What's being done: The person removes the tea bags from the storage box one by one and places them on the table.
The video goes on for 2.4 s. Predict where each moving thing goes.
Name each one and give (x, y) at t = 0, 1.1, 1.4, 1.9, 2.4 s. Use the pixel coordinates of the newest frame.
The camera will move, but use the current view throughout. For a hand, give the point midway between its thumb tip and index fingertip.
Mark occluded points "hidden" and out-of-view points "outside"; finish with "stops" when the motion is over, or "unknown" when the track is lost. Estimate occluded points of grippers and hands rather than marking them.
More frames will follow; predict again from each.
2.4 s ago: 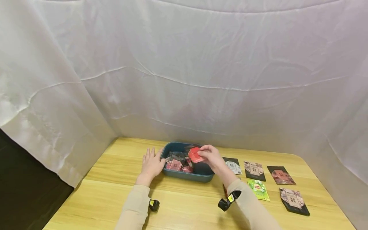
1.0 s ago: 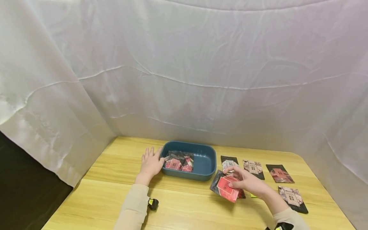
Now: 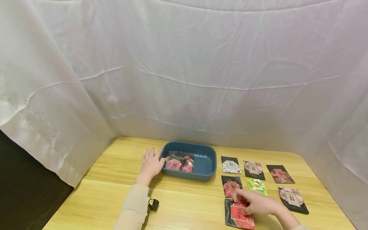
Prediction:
right hand: (241, 207) (230, 180) (222, 172) (204, 163) unknown

